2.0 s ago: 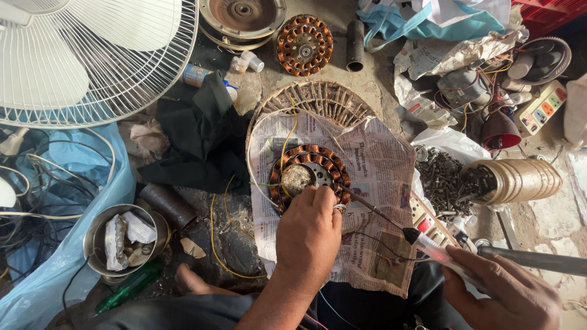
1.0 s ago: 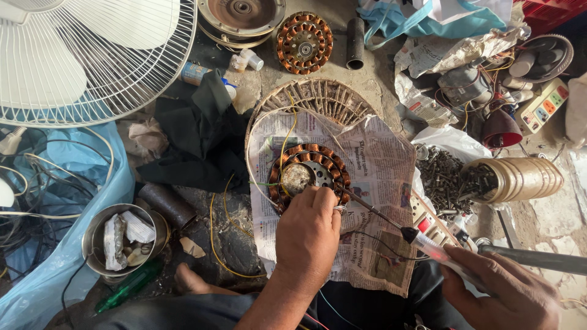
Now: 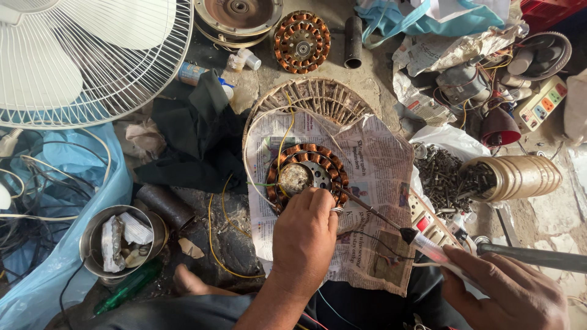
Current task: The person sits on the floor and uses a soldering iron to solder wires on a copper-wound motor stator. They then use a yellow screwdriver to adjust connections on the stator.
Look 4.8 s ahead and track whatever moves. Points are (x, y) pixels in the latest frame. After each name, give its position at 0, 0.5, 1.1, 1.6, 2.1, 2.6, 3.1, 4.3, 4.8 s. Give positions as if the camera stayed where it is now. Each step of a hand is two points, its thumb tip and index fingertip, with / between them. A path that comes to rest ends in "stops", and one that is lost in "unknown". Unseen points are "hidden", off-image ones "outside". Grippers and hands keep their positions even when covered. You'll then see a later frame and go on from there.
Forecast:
soldering iron with clear handle: (415, 238) (415, 240) (418, 240) (415, 241) (426, 241) (434, 242) (466, 215) (455, 218) (446, 218)
left hand: (333, 210)/(328, 206) (333, 209)/(328, 204) (332, 210)/(329, 206) (333, 211)/(328, 207) (333, 214)/(326, 210) (333, 211)/(329, 209) (329, 218)/(328, 210) (320, 208)/(323, 187) (324, 196)/(325, 180)
right hand: (449, 272)/(452, 245) (446, 270)/(453, 246) (453, 270)/(458, 245) (447, 278)/(452, 248) (458, 277)/(466, 250) (463, 281)/(475, 257) (480, 268)/(504, 229) (462, 250)/(460, 224) (455, 250)/(453, 226)

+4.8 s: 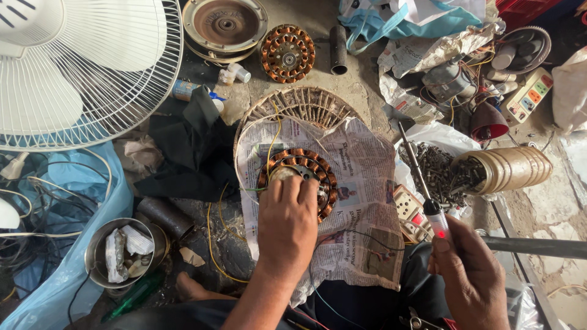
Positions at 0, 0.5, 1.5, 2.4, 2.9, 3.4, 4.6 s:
soldering iron with clear handle: (434, 213) (407, 191) (342, 150) (472, 225) (402, 246) (411, 244) (384, 260)
small coil of solder wire: hidden hidden hidden (302, 232) outside (353, 320) (287, 236)
left hand: (311, 198)/(311, 183) (321, 197)/(310, 194) (313, 215)/(310, 211) (300, 238)/(291, 236) outside/(359, 322) (347, 311)/(342, 307) (282, 225)/(277, 220)
right hand: (443, 244)/(442, 220) (400, 219)/(393, 213) (320, 183)/(344, 168) (480, 256)/(461, 246) (403, 304)/(388, 280) (393, 301)/(388, 270) (414, 271)/(398, 268)

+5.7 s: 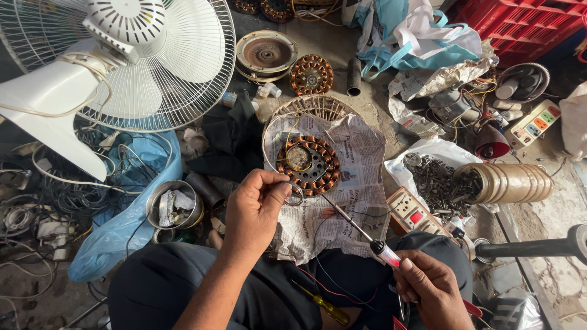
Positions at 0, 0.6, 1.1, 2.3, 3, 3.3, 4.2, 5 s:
soldering iron with clear handle: (382, 250) (399, 226) (310, 226) (274, 184) (272, 176) (260, 176) (271, 172) (275, 172)
small coil of solder wire: (293, 194) (282, 190) hidden hidden hidden (259, 196) (258, 190) (263, 190)
yellow screwdriver: (323, 303) (323, 303) hidden (324, 170) (323, 188) (330, 189) (327, 193) (349, 193)
small round tin of flux: (297, 158) (297, 158) (297, 158) (299, 156) (301, 170) (309, 171) (307, 170) (312, 168)
left hand: (290, 185)/(287, 182) (276, 184)/(270, 178) (328, 244)/(330, 238) (287, 202)/(290, 203) (289, 198)/(289, 193) (285, 199)/(261, 186) (287, 199)/(250, 177) (290, 199)/(253, 174)
right hand: (407, 260)/(394, 259) (425, 253)/(410, 241) (326, 267)/(335, 245) (329, 184)/(331, 167) (332, 199)/(333, 188) (339, 203)/(338, 193) (332, 205)/(334, 191) (357, 207)/(360, 196)

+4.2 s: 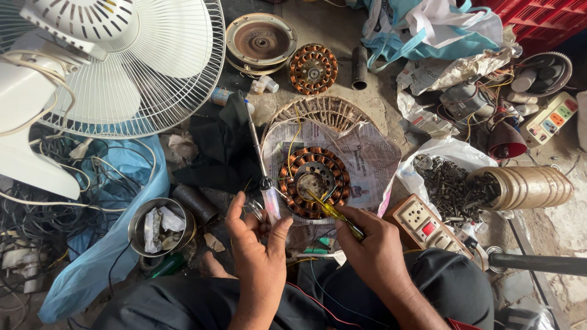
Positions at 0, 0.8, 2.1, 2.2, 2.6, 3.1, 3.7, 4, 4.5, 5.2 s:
soldering iron with clear handle: (268, 189) (273, 190) (276, 190) (276, 190) (278, 190) stops
small coil of solder wire: (254, 211) (259, 211) (262, 211) (262, 211) (264, 212) stops
yellow screwdriver: (333, 212) (358, 209) (376, 208) (374, 208) (369, 211) (370, 221) (373, 211) (371, 211) (371, 214) (367, 222)
left hand: (288, 221)/(244, 195) (292, 220)/(248, 193) (295, 221)/(252, 193) stops
right hand: (339, 225)/(340, 207) (367, 226)/(369, 212) (383, 224)/(387, 210) (382, 223)/(387, 210) (378, 228)/(380, 212) (376, 237)/(381, 222) (379, 228)/(385, 213) (377, 228)/(383, 213) (377, 231)/(384, 216) (375, 242)/(377, 224)

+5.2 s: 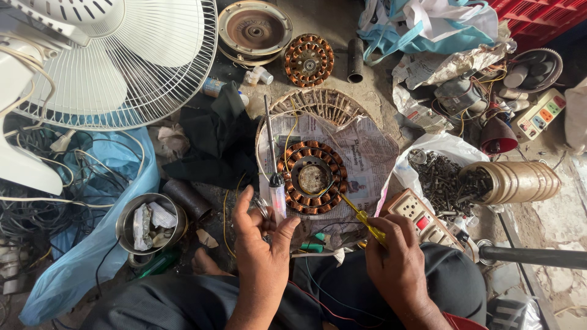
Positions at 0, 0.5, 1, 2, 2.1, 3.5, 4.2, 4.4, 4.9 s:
soldering iron with clear handle: (277, 187) (277, 187) (278, 187) (335, 212) (347, 212) (424, 232) (419, 230) (417, 228) (415, 226)
small coil of solder wire: (261, 209) (261, 209) (263, 209) (315, 238) (320, 241) (331, 169) (334, 208) stops
yellow screwdriver: (363, 217) (369, 212) (364, 208) (357, 230) (360, 235) (465, 234) (458, 225) stops
left hand: (295, 219)/(250, 189) (295, 219)/(250, 189) (296, 220)/(250, 189) (346, 252)/(309, 227) (355, 257)/(318, 227) (320, 159)/(320, 155) (339, 207)/(327, 198) (335, 204)/(326, 198) (334, 204)/(325, 197)
right hand: (372, 237)/(374, 219) (378, 231)/(382, 215) (372, 226)/(372, 213) (354, 256)/(341, 236) (368, 259)/(347, 235) (446, 264)/(455, 243) (443, 259)/(450, 234) (442, 258)/(447, 234) (440, 257)/(443, 234)

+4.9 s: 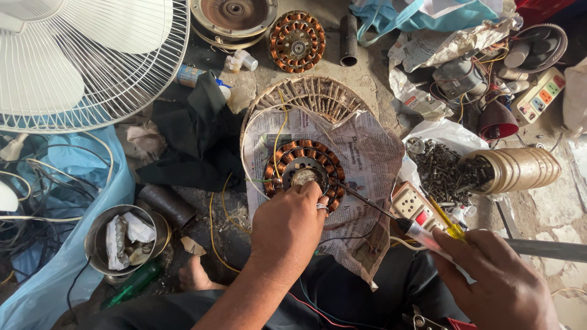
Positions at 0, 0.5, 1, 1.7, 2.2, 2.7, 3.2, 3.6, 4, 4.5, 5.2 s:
soldering iron with clear handle: (409, 227) (414, 228) (407, 227) (407, 227) (409, 228) (414, 229) (429, 227) (428, 226) (438, 234) (437, 234) (433, 234)
small coil of solder wire: (322, 206) (322, 205) (321, 205) (320, 205) (321, 205) (322, 205) (321, 206) (320, 208) (286, 204) (300, 190) (323, 196)
yellow screwdriver: (452, 227) (459, 230) (451, 226) (451, 225) (452, 226) (459, 229) (475, 231) (475, 231) (482, 239) (479, 240) (473, 239)
small round tin of flux: (305, 181) (305, 181) (305, 181) (305, 181) (305, 181) (305, 181) (305, 181) (305, 181) (305, 181) (311, 168) (306, 166)
left hand: (322, 206)/(311, 199) (324, 203)/(311, 199) (323, 202)/(311, 199) (323, 203)/(310, 198) (322, 208)/(310, 198) (321, 208)/(310, 198) (320, 208)/(309, 199) (326, 209)/(313, 202) (299, 203)/(296, 191) (298, 189)/(301, 177) (327, 196)/(323, 193)
right hand: (436, 260)/(439, 236) (441, 261)/(447, 235) (433, 258)/(439, 233) (434, 260)/(439, 237) (434, 259)/(441, 233) (442, 262)/(448, 235) (450, 264)/(461, 237) (449, 263)/(464, 238) (455, 270)/(470, 245) (452, 270)/(465, 247) (449, 268)/(462, 246)

